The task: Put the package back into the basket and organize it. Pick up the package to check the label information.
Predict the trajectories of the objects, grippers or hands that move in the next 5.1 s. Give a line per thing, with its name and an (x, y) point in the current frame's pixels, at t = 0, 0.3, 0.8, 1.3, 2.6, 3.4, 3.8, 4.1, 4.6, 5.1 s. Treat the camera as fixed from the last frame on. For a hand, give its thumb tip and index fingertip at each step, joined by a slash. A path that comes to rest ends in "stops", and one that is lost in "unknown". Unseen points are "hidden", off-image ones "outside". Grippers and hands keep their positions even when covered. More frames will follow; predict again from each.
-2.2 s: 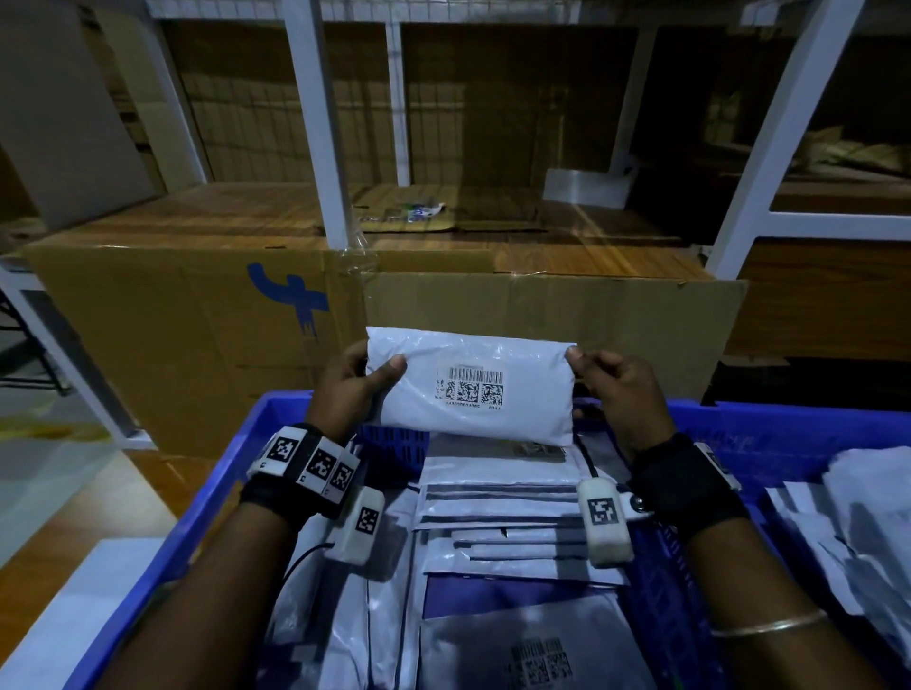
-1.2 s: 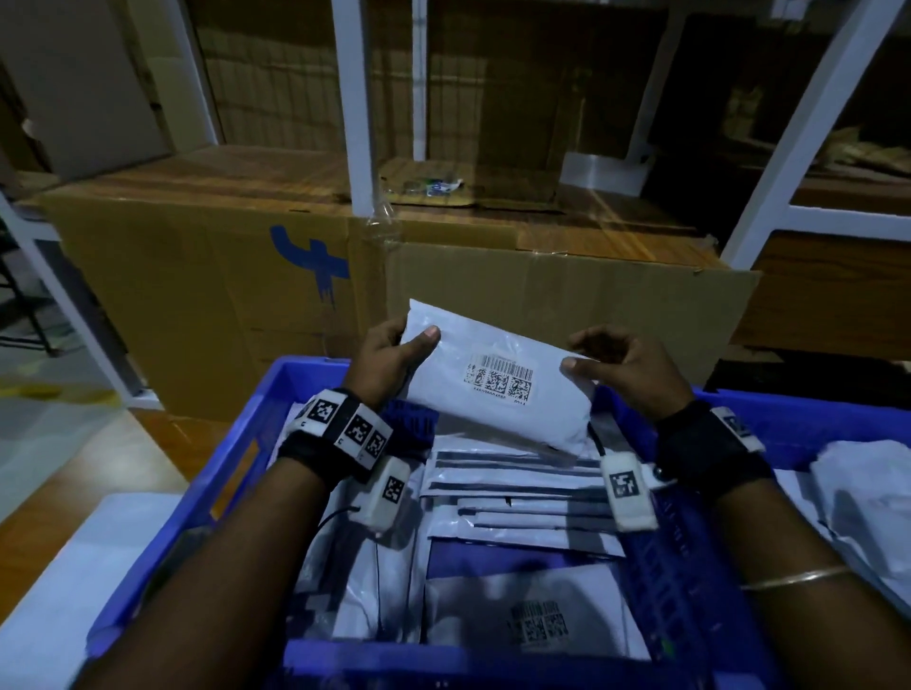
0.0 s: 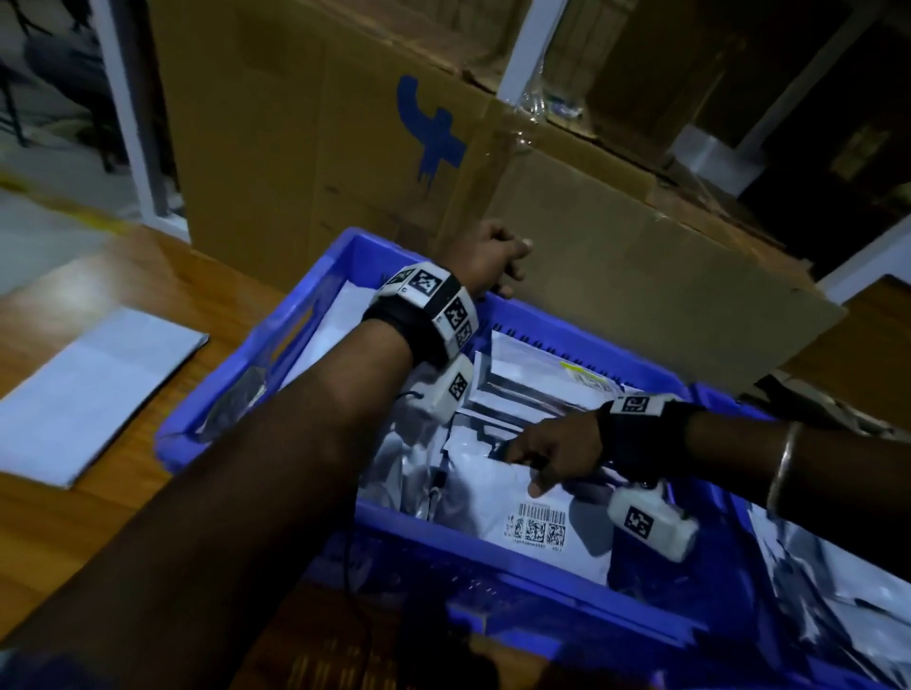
white barcode mailer: (527, 512) (523, 532) (509, 529) (511, 538) (576, 574) stops
white mailer with black stripe: hidden hidden hidden hidden (336, 375) (399, 344) (478, 356) (501, 329) (491, 335) (486, 334)
left hand: (525, 240)/(513, 246) (531, 247)/(520, 254) (526, 247)/(515, 254) (519, 241)/(508, 245) (367, 222)/(346, 239) (402, 228)/(375, 258) (497, 179)/(442, 235) (445, 216)/(448, 216) (439, 241)/(447, 212) (481, 221)/(457, 235)
right hand: (529, 490)/(508, 472) (512, 521)/(512, 497) (469, 527)/(431, 472) (473, 533)/(439, 498) (361, 357)/(393, 365) (409, 312)/(432, 320) (458, 304)/(486, 315) (481, 312)/(487, 297) (517, 297)/(503, 288) (498, 307)/(493, 292)

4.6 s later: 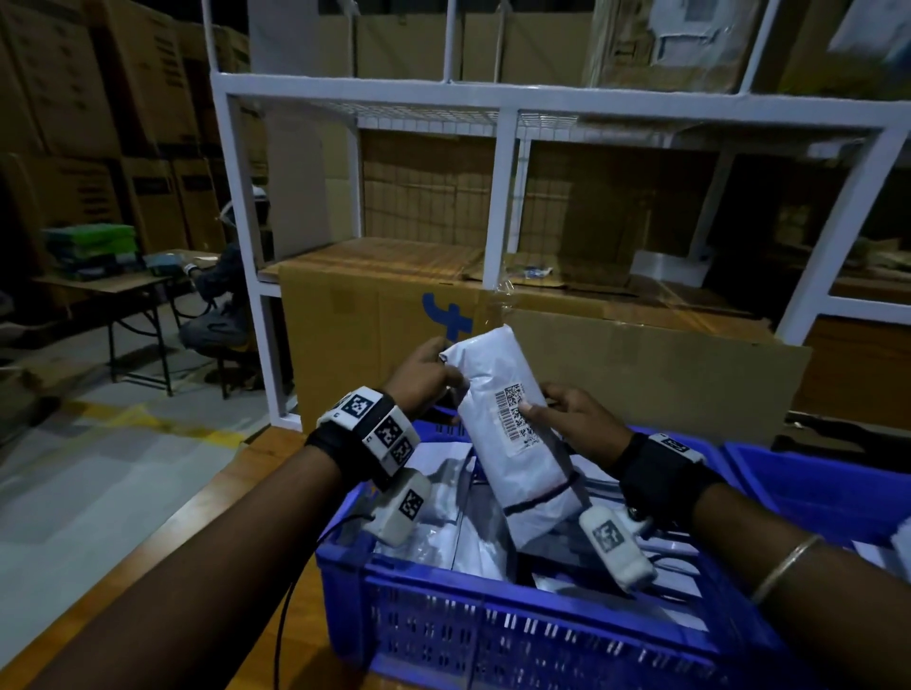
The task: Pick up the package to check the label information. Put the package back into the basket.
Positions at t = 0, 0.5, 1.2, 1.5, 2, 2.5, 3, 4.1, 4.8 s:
white mailer with black stripe: (511, 434) (506, 433) (504, 425) (499, 416) (515, 409) (529, 399) (523, 395) (506, 391) (513, 402)
left hand: (461, 383)/(460, 366) (483, 365)/(470, 377) (454, 355)/(441, 371) (431, 345)/(418, 357) (436, 346)/(430, 360) (460, 414)/(448, 402) (445, 411)/(441, 400) (450, 369)/(440, 378) (463, 380)/(442, 384)
right hand: (522, 405)/(514, 402) (506, 413)/(506, 406) (524, 417)/(529, 406) (561, 399)/(574, 410) (581, 379)/(589, 388) (594, 364)/(595, 376) (577, 409)/(587, 374) (581, 446)/(585, 372) (587, 387)/(597, 393)

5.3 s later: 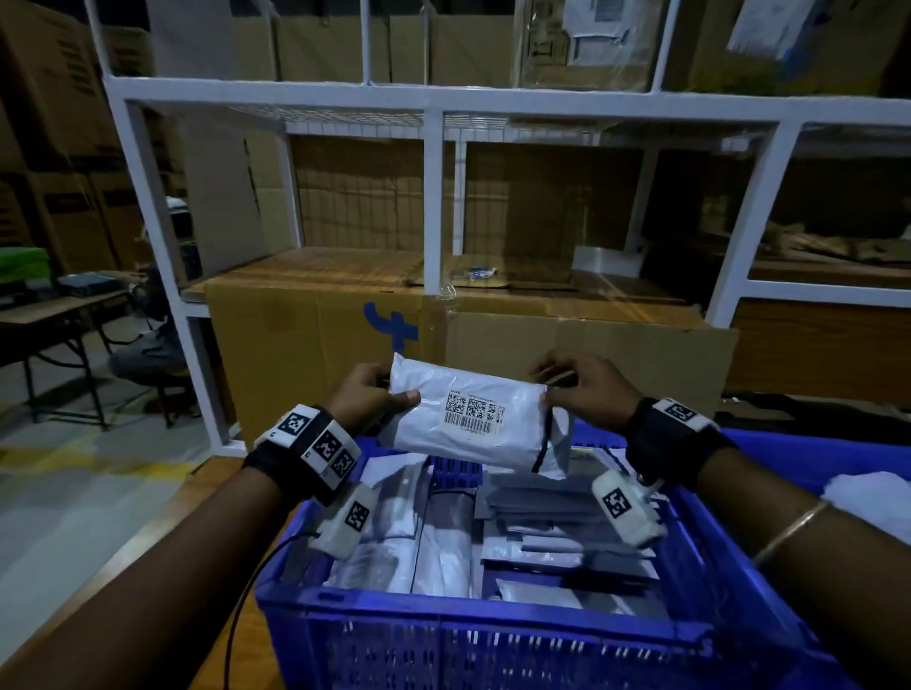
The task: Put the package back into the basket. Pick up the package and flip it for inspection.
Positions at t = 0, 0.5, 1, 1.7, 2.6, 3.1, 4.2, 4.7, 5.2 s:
white mailer with black stripe: (475, 415) (502, 423) (499, 403) (511, 405) (524, 463) (536, 473) (573, 604) (583, 617) (591, 619)
left hand: (416, 397)/(416, 390) (455, 395)/(442, 400) (469, 361)/(441, 337) (502, 418)/(494, 394) (486, 437)/(478, 429) (493, 440)/(487, 440) (487, 414)/(485, 416) (472, 404)/(473, 405) (456, 390)/(454, 395)
right hand: (544, 398)/(533, 378) (503, 413)/(514, 402) (500, 377)/(501, 359) (549, 346)/(565, 324) (551, 429)/(550, 415) (534, 460)/(534, 441) (586, 586)/(571, 580) (557, 605)/(548, 576) (508, 546)/(510, 535)

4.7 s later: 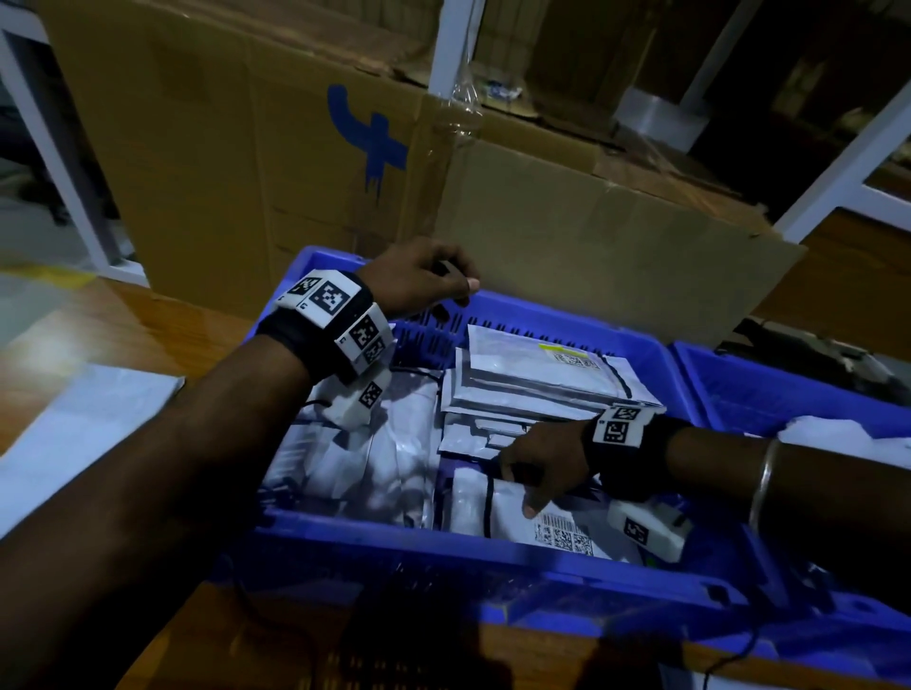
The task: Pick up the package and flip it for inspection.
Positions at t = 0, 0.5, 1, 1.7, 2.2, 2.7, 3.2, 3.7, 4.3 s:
small white mailer with yellow label: hidden hidden (361, 370) (359, 366) (373, 340) (428, 278) (459, 256) (502, 281) (521, 307)
left hand: (473, 278)/(471, 280) (452, 255)/(447, 260) (414, 253)/(399, 258) (420, 252)/(405, 258) (444, 215)/(424, 246) (429, 247)/(410, 242) (426, 194)/(403, 215) (447, 241)/(448, 232) (484, 240)/(489, 251)
right hand: (521, 513)/(513, 479) (480, 450)/(485, 439) (377, 398)/(369, 382) (369, 404)/(359, 401) (412, 300)/(399, 288) (439, 216)/(452, 217) (500, 238)/(511, 232) (560, 278)/(559, 272) (586, 261)/(569, 285)

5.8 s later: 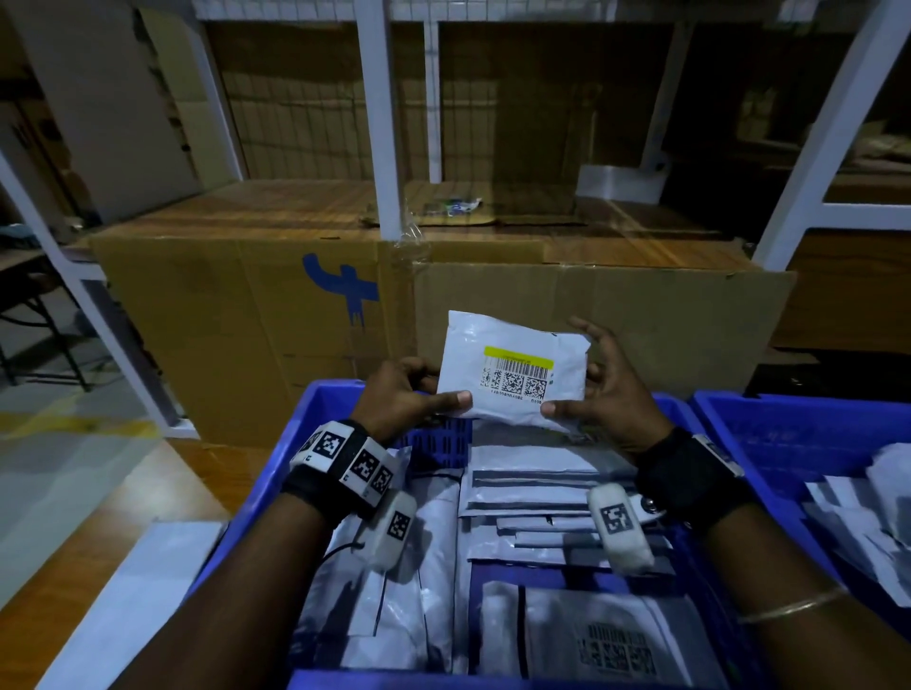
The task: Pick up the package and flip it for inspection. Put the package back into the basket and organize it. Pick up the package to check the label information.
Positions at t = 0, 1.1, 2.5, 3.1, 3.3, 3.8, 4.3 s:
small white mailer with yellow label: (514, 371) (546, 416) (552, 447) (558, 446) (557, 442) stops
long white barcode mailer: (363, 572) (363, 572) (363, 572) (363, 572) (363, 572) (363, 572) (352, 548)
left hand: (465, 395)/(454, 379) (482, 427)/(476, 406) (513, 456)/(520, 425) (440, 380)/(433, 370) (425, 373)/(415, 369) (400, 382)/(387, 380) (383, 373)/(370, 375)
right hand: (542, 412)/(568, 327) (585, 384)/(577, 376) (562, 453)/(560, 430) (553, 458)/(558, 434) (554, 444)/(560, 421) (410, 552)/(395, 550) (381, 607)/(358, 587)

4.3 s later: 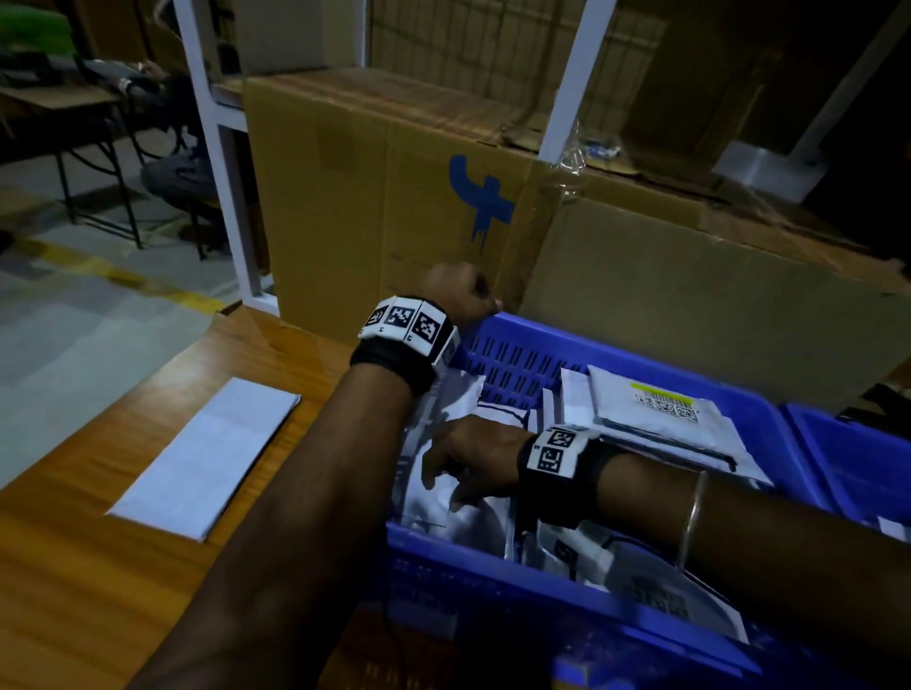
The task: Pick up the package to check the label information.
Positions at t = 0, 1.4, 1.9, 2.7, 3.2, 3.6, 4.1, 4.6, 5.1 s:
long white barcode mailer: (434, 448) (550, 307) (546, 297) (562, 312) (593, 293) (590, 309) (585, 301) (570, 263) (578, 276)
left hand: (503, 296)/(482, 295) (525, 216)/(529, 277) (537, 289)/(535, 275) (538, 251)/(546, 252) (526, 239)/(527, 222) (516, 253)/(517, 251) (503, 250)/(507, 245) (480, 233)/(482, 230) (499, 235)/(507, 243)
right hand: (452, 506)/(430, 484) (609, 249)/(602, 234) (604, 255)/(608, 249) (596, 326)/(592, 320) (640, 323)/(640, 304) (660, 317)/(669, 306) (687, 307)/(686, 315) (653, 331)/(677, 301) (664, 333)/(688, 299)

